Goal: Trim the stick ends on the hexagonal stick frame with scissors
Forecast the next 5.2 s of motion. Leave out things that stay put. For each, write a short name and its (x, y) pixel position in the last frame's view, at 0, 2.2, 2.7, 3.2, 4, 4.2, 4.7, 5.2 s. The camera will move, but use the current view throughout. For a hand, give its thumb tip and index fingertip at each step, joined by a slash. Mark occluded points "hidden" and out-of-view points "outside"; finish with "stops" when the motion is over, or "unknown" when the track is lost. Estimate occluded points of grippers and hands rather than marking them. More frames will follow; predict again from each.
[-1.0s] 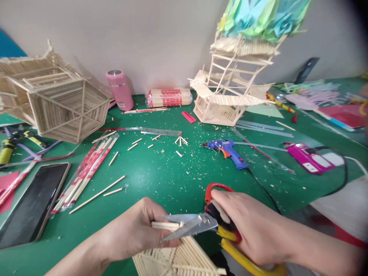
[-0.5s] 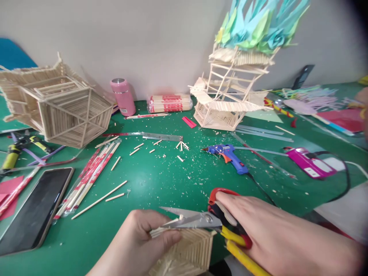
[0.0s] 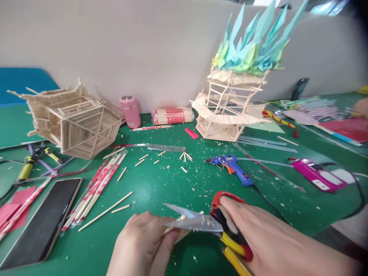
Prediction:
red and yellow handled scissors: (221, 228) outside outside (228, 197) (211, 176) (209, 171) (235, 175) (241, 172)
flat hexagonal stick frame: (173, 238) hidden hidden hidden (181, 217) (176, 207) (176, 201) (187, 202)
right hand: (235, 242)/(229, 232) outside outside (224, 220)/(230, 213) (199, 193)/(208, 190) (198, 184)/(207, 184) (211, 180)/(214, 179) (215, 176)/(219, 176)

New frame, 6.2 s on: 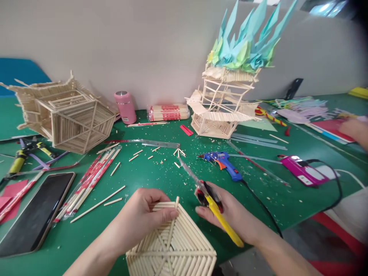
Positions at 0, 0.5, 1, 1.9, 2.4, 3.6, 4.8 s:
red and yellow handled scissors: (208, 199) (218, 225) (221, 226) (218, 224) (219, 223) (221, 226) (225, 233)
flat hexagonal stick frame: (169, 249) (168, 265) (172, 257) (172, 255) (172, 253) (179, 246) (179, 244)
left hand: (180, 210)/(173, 218) (175, 219)/(171, 227) (179, 220)/(172, 226) (182, 225)/(173, 232) (176, 228)/(176, 209) (181, 230)/(171, 242) (176, 235)/(183, 243)
right hand: (194, 208)/(199, 201) (210, 236)/(215, 222) (222, 239)/(218, 224) (222, 245)/(212, 221) (230, 233)/(218, 222) (224, 244)/(223, 220) (239, 244)/(229, 228)

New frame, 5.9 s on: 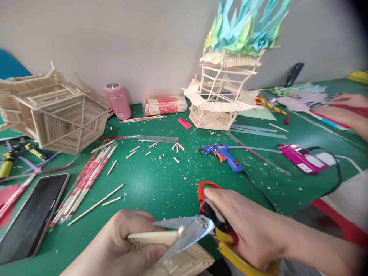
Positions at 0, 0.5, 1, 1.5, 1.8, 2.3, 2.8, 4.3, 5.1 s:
red and yellow handled scissors: (212, 228) (205, 226) (187, 211) (188, 212) (188, 211) (187, 211) (188, 213) (188, 210) (206, 230)
flat hexagonal stick frame: (175, 259) (173, 260) (151, 241) (155, 238) (155, 236) (155, 236) (155, 238) (151, 242) (166, 259)
left hand: (180, 245)/outside (165, 242)/(151, 261) (153, 224)/(149, 236) (154, 227)/(149, 240) (155, 226)/(149, 235) (154, 226)/(149, 236) (150, 228)/(148, 237) (152, 224)/(148, 237) (172, 239)/(165, 261)
right hand: (223, 236)/(216, 222) (211, 231)/(206, 218) (198, 240)/(184, 201) (189, 195)/(185, 199) (197, 195)/(193, 199) (199, 197)/(189, 189) (199, 201)/(186, 197) (207, 227)/(187, 204) (219, 242)/(202, 222)

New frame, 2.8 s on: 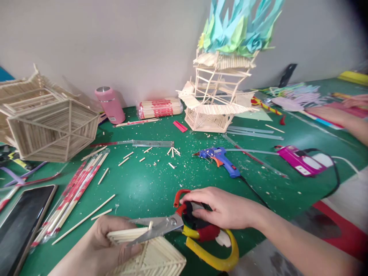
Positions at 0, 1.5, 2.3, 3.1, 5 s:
red and yellow handled scissors: (183, 225) (184, 223) (203, 246) (204, 249) (202, 222)
flat hexagonal stick frame: (147, 258) (140, 267) outside outside hidden
left hand: (141, 247)/(139, 256) (142, 245)/(137, 259) (163, 266)/outside (160, 273)/outside unknown
right hand: (195, 212)/(181, 208) (204, 241)/(182, 216) (217, 260)/(198, 237) (222, 264)/(202, 245) (218, 243)/(210, 227)

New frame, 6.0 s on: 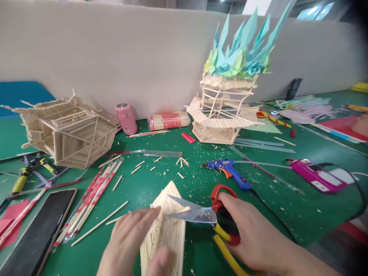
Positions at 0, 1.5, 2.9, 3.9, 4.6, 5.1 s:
red and yellow handled scissors: (215, 219) (230, 234) (227, 236) (229, 245) (226, 246) (225, 246)
flat hexagonal stick frame: (164, 234) (182, 240) (172, 237) (182, 272) outside outside
left hand: (161, 241)/(159, 208) (174, 233)/(168, 241) (171, 237)/(187, 230) (175, 262)/(165, 259) (180, 266)/(181, 265) (180, 269)/(179, 272)
right hand: (221, 229)/(220, 219) (245, 252)/(229, 232) (235, 257)/(227, 236) (241, 257)/(225, 235) (231, 262)/(226, 244) (231, 255)/(232, 241)

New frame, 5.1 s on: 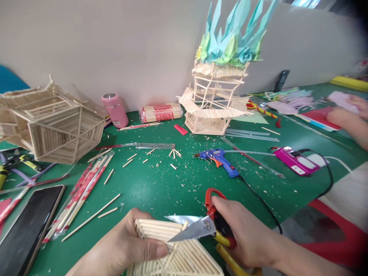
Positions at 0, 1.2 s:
red and yellow handled scissors: (214, 228) (222, 234)
flat hexagonal stick frame: (171, 258) (164, 240)
left hand: (170, 251)/(170, 254) (165, 242)/(171, 249)
right hand: (219, 235)/(220, 223) (229, 259)/(222, 245)

